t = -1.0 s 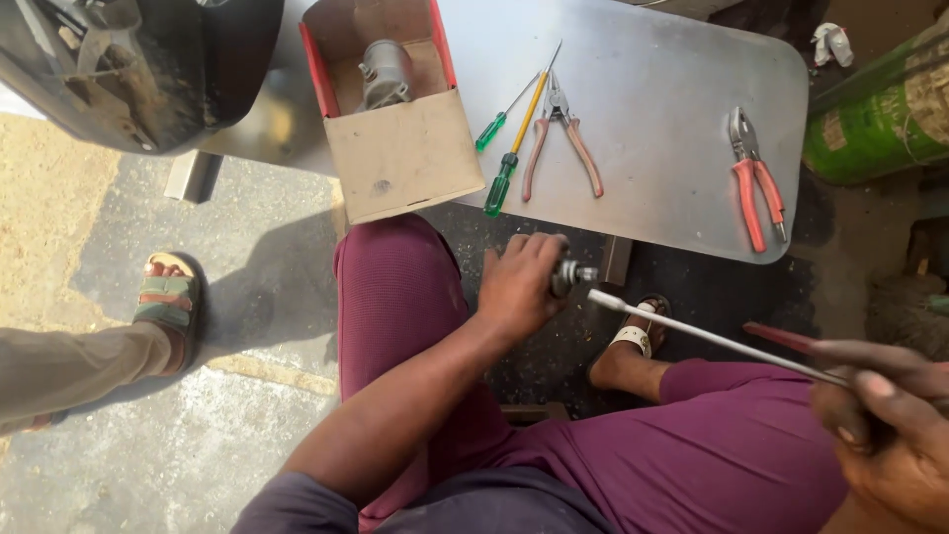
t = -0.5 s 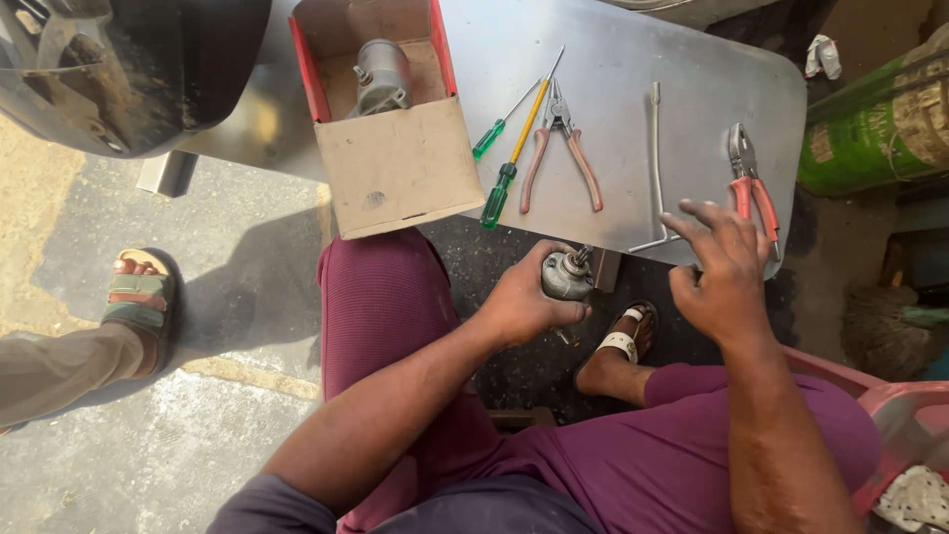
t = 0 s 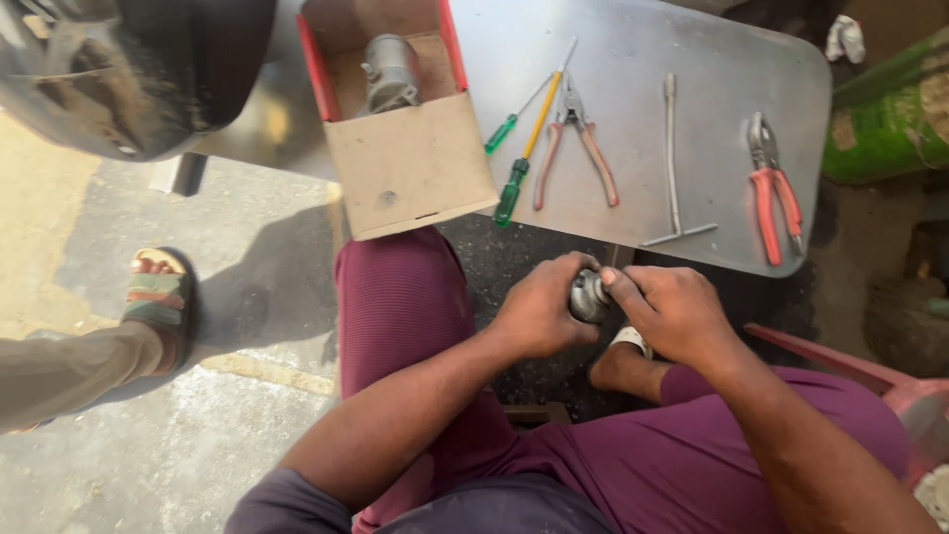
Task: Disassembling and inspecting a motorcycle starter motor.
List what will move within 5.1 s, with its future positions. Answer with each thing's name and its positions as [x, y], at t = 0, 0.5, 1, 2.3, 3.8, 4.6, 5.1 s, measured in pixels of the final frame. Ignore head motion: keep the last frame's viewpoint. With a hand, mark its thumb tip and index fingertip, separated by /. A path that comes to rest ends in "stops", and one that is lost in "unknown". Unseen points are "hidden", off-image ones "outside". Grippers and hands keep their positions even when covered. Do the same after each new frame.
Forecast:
dark grey starter motor: [589, 295] [557, 306] [324, 210] [417, 70] [360, 44] stops
silver starter motor: [390, 73] [390, 73] [390, 73] [595, 163] hidden [904, 208] [863, 219]
T-handle socket wrench: [672, 166] [672, 166] [672, 166] [672, 166] [672, 166] [693, 146] [790, 165]
small green screwdriver: [512, 120] [512, 120] [512, 120] [512, 120] [592, 68] [488, 110] [488, 110]
left hand: [596, 339]/[593, 271] [565, 355]/[559, 287] [289, 198]/[293, 160] [446, 97]/[419, 46] [603, 123]/[560, 45] [654, 194]/[652, 140] [728, 156]/[746, 169]
right hand: [608, 279]/[624, 291] [588, 299]/[582, 263] [429, 130]/[434, 104] [633, 150]/[603, 139] unknown

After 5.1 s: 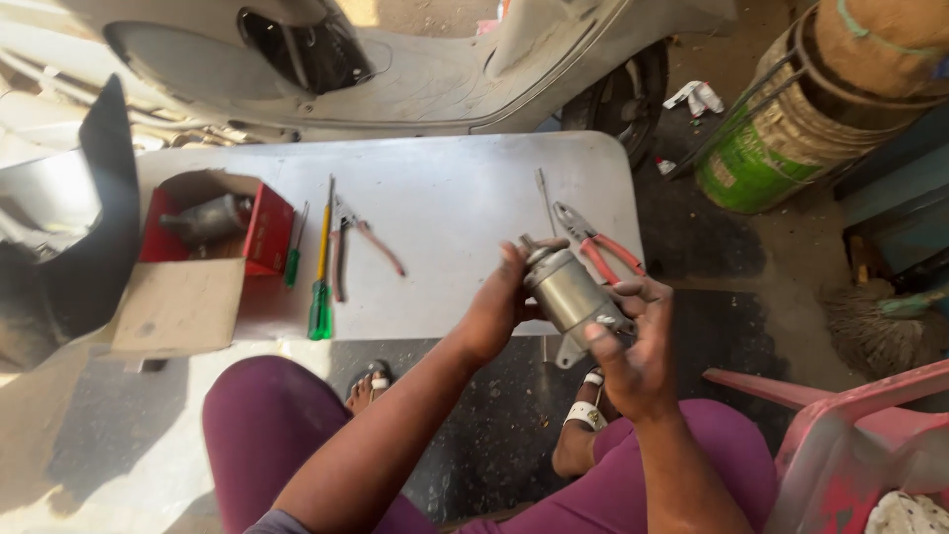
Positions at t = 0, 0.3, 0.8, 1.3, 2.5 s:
silver starter motor: [571, 297] [496, 308] [486, 317] [407, 301] [431, 313]
T-handle socket wrench: [550, 217] [550, 217] [550, 217] [550, 217] [610, 344]
left hand: [509, 244]/[563, 243] [475, 288]/[481, 261] [491, 370]/[477, 272] [431, 313]/[424, 280] [454, 352]/[443, 284]
right hand: [600, 327]/[625, 283] [512, 346]/[537, 318] [536, 336]/[544, 321] [561, 343]/[575, 285] [757, 367]/[739, 341]

